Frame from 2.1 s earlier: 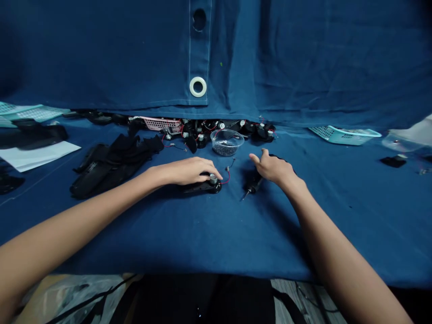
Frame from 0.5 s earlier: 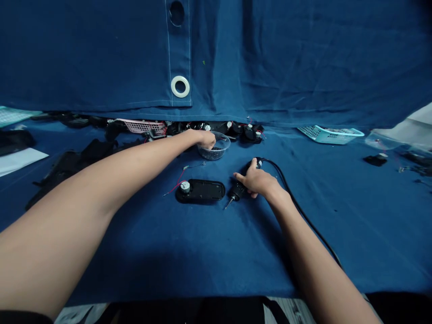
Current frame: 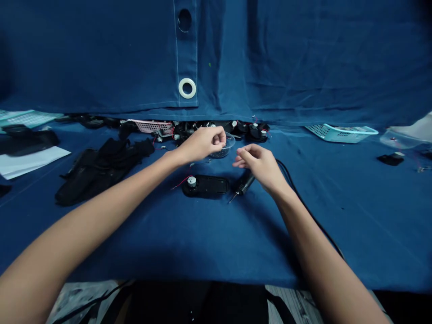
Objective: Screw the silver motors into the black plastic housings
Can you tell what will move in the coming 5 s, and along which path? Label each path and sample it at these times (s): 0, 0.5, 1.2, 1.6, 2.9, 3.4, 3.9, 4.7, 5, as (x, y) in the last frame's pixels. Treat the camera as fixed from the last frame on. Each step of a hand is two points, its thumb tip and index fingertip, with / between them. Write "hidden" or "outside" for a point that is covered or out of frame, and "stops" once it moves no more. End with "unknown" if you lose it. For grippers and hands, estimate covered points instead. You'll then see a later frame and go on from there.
black corded electric screwdriver: (246, 181) (246, 181) (246, 181) (246, 181) (246, 181) (246, 181) (246, 181) (268, 142) (244, 156)
small screw: hidden (217, 162) (214, 161) (213, 161) hidden hidden hidden hidden (213, 171)
left hand: (222, 145)/(223, 146) (216, 162)/(217, 162) (212, 166)/(211, 167) (211, 164)/(211, 164) (211, 169)/(211, 170) (210, 168)/(211, 170) (210, 170)/(210, 173) (204, 170)/(205, 170) (211, 175)/(208, 176)
right hand: (238, 148)/(238, 152) (220, 159)/(219, 158) (216, 160)/(214, 158) (216, 162)/(214, 159) (251, 153)/(250, 158) unknown

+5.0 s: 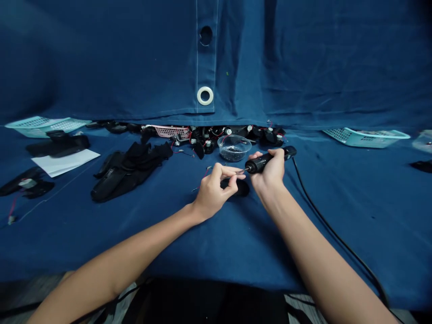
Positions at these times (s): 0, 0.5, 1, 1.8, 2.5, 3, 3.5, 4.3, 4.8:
black plastic housing with silver motor: (235, 188) (235, 188) (235, 188) (235, 188) (235, 188) (226, 188) (238, 198) stops
black corded electric screwdriver: (269, 160) (268, 164) (270, 164) (268, 168) (269, 168) (277, 163) (281, 155) (267, 139) (263, 141)
left hand: (237, 178)/(234, 178) (239, 181)/(236, 180) (238, 180)/(235, 180) (240, 183)/(240, 174) (240, 181)/(244, 175) (216, 199)/(222, 174) (229, 209)/(235, 187) stops
right hand: (269, 149)/(268, 154) (269, 153)/(268, 157) (271, 154)/(270, 158) (269, 156)/(269, 159) (269, 156)/(269, 160) (279, 153)/(277, 155) (275, 145)/(277, 149) (243, 149)/(255, 144) (240, 153)/(250, 145)

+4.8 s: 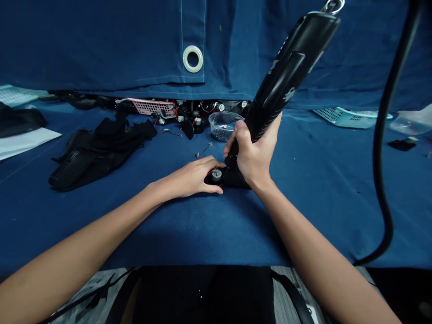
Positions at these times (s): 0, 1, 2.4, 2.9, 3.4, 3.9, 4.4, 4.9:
black corded electric screwdriver: (278, 92) (264, 88) (253, 90) (254, 89) (253, 92) stops
right hand: (239, 121)/(252, 111) (232, 128)/(242, 109) (232, 111)/(228, 112) (226, 110)/(230, 124) (227, 116)/(228, 124) (230, 115)/(228, 119) (233, 113)/(232, 107) (219, 112)/(222, 117)

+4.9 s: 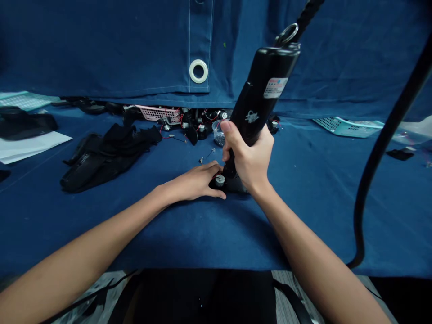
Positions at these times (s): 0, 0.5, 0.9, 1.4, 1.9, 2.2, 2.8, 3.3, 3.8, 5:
right hand: (226, 125)/(227, 127) (234, 124)/(230, 128) (234, 126)/(230, 127) (233, 125)/(231, 130) (233, 127)/(229, 127) (234, 125)/(229, 127) (234, 125)/(230, 127) (244, 119)/(236, 121) (239, 118)/(236, 122) (234, 120)/(232, 122)

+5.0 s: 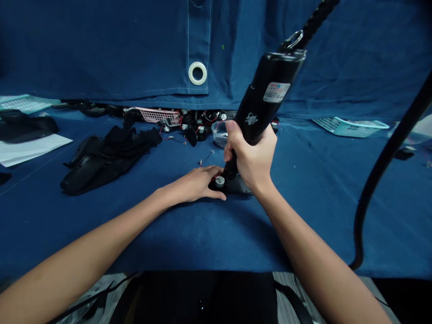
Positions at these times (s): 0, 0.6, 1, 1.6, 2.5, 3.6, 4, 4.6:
black plastic housing with silver motor: (234, 185) (233, 186) (234, 185) (233, 185) (236, 185) (235, 181) (228, 165) (224, 142)
black corded electric screwdriver: (259, 110) (258, 110) (257, 112) (258, 112) (261, 114) (280, 112) (267, 143) (267, 143)
left hand: (228, 199)/(225, 178) (228, 198)/(225, 179) (229, 198)/(223, 179) (228, 197)/(224, 179) (227, 198)/(229, 175) (224, 194)/(228, 172) (217, 175)/(225, 151) (206, 145)/(201, 123)
right hand: (231, 122)/(230, 124) (231, 125)/(230, 126) (230, 126)/(230, 126) (229, 125)/(231, 127) (220, 168)/(222, 168) (240, 137)/(239, 143) (246, 143)/(242, 156) (250, 121)/(238, 135)

